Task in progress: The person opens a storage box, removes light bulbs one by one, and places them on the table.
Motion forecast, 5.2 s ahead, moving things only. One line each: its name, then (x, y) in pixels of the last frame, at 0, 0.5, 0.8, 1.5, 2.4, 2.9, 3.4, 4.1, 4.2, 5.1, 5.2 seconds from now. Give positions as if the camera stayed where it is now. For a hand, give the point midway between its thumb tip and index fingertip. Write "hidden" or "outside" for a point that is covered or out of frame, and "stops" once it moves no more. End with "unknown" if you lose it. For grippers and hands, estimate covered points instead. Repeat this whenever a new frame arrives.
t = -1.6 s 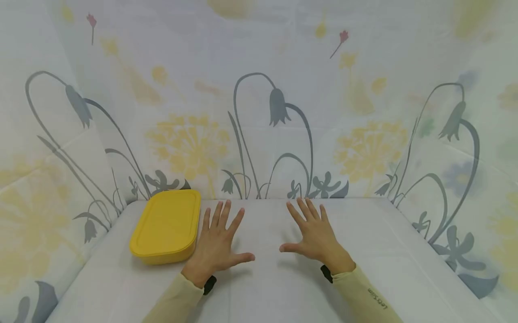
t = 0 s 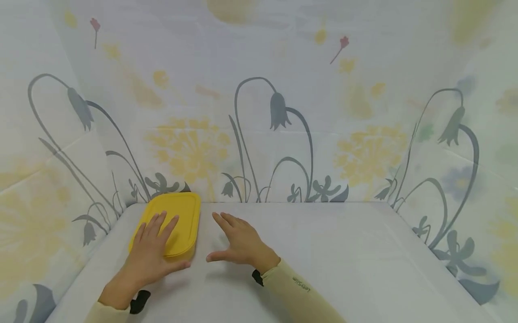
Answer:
yellow storage box: (172, 246) (172, 246) (166, 246) (166, 246) (168, 247) (179, 246) (188, 245) (205, 246) (208, 246) (228, 243) (231, 242)
yellow box lid: (168, 224) (168, 224) (166, 225) (166, 226) (168, 225) (178, 225) (188, 225) (205, 225) (208, 224) (228, 223) (231, 223)
left hand: (187, 239) (162, 236) (152, 236) (147, 238) (149, 239) (161, 238) (170, 238) (189, 239) (191, 239) (212, 237) (215, 236)
right hand: (214, 234) (198, 233) (192, 233) (190, 230) (190, 232) (202, 232) (212, 232) (230, 232) (232, 232) (251, 231) (254, 231)

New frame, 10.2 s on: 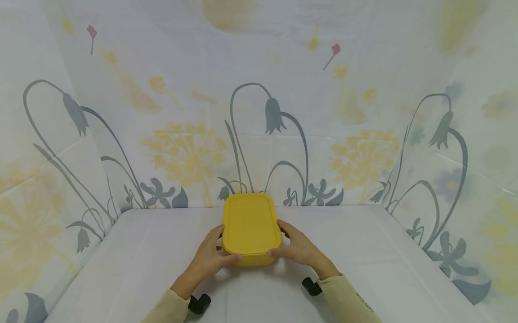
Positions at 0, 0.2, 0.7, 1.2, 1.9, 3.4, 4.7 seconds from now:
yellow box lid: (252, 224) (251, 223) (249, 222) (245, 221) (234, 220) (191, 221) (170, 227)
left hand: (237, 237) (236, 237) (235, 235) (230, 235) (218, 234) (169, 237) (147, 240)
right hand: (275, 234) (274, 233) (272, 232) (269, 232) (256, 231) (210, 236) (192, 236)

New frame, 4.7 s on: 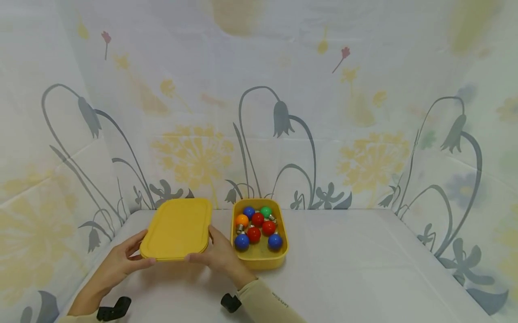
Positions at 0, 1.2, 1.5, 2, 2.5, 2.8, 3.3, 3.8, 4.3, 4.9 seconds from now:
yellow box lid: (178, 229) (181, 238) (181, 240) stops
left hand: (156, 241) (160, 249) (161, 252) (161, 255) (160, 257) (161, 258) (161, 260) (160, 260) (165, 253) (199, 247)
right hand: (200, 238) (203, 249) (204, 250) (204, 251) (204, 250) (204, 248) (206, 239) (235, 229) (251, 229) (254, 229)

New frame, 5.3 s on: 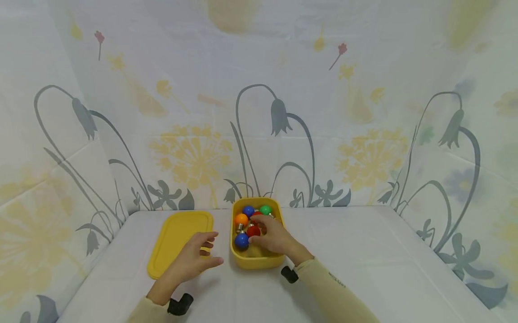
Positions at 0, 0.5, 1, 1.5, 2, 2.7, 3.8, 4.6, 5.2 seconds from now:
red light bulb: (253, 232) (253, 232) (253, 232) (254, 232) (255, 233) (260, 225) (293, 213) (292, 220) (293, 221)
left hand: (224, 245) (239, 242) stops
right hand: (252, 228) (252, 230) (251, 233) (253, 235) (253, 235) (257, 228) (291, 212) (291, 220) (291, 222)

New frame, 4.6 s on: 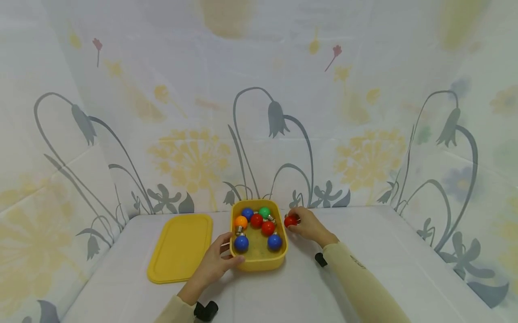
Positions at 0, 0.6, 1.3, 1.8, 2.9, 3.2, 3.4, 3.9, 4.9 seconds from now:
blue light bulb: (274, 241) (274, 241) (274, 241) (274, 241) (274, 241) (274, 241) (274, 241) (269, 239) (262, 241)
right hand: (290, 221) (291, 223) (291, 222) (294, 217) (272, 227) (267, 230) (264, 234) (260, 238) (260, 242)

